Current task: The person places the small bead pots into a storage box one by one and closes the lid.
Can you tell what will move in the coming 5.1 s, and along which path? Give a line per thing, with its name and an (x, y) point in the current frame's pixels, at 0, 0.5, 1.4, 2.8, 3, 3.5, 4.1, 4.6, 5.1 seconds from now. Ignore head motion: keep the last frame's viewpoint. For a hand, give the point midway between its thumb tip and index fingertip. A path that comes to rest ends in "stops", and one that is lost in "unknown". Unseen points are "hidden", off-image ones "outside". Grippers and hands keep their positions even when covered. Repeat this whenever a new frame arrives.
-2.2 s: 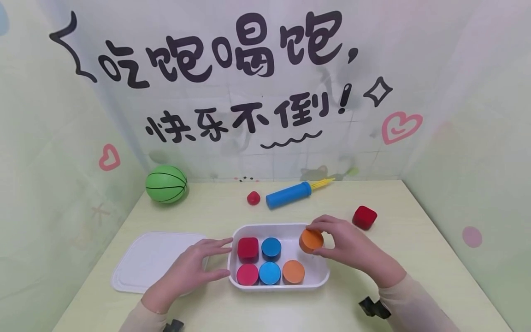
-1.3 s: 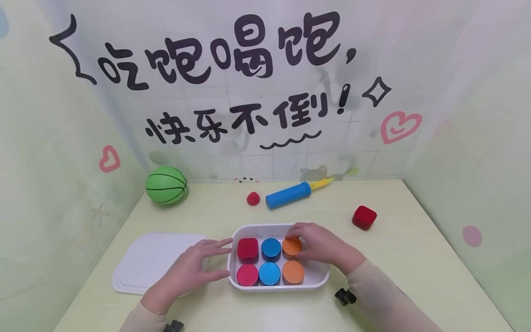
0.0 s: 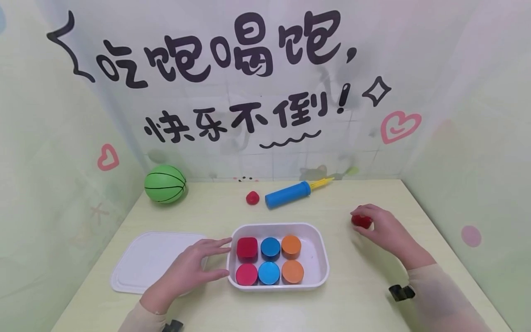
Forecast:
square red bead pot: (362, 219) (363, 217) (361, 218) (315, 238) (313, 244) (312, 252) (311, 257) stops
right hand: (356, 223) (366, 217) (366, 219) (319, 244) (316, 251) (314, 258) (313, 261) (313, 265) (317, 253)

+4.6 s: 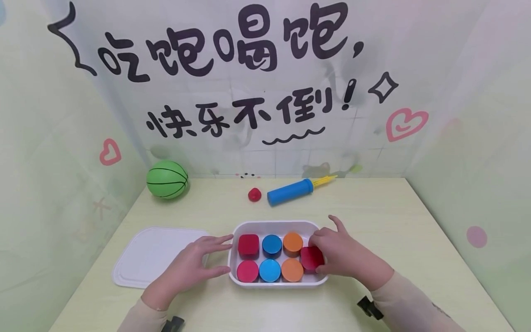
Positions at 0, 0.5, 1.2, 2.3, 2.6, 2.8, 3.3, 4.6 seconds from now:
left hand: (233, 260) (233, 260) (232, 260) (137, 242) (122, 247) (121, 249) (121, 254) (120, 245)
right hand: (315, 263) (319, 251) (326, 255) (326, 254) (326, 254) (325, 254) (325, 253) (325, 249)

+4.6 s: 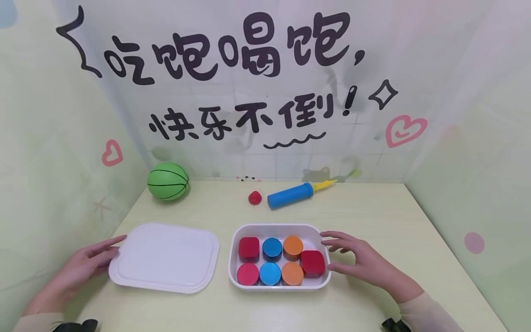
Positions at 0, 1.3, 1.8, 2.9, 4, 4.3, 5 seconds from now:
white storage box lid: (165, 257) (219, 225) (262, 244) (286, 245) (279, 250) (278, 254) (279, 255)
left hand: (120, 246) (171, 219) (213, 228) (225, 231) (233, 245) (235, 249) (236, 250)
right hand: (325, 253) (326, 254) (327, 252) (350, 244) (328, 254) stops

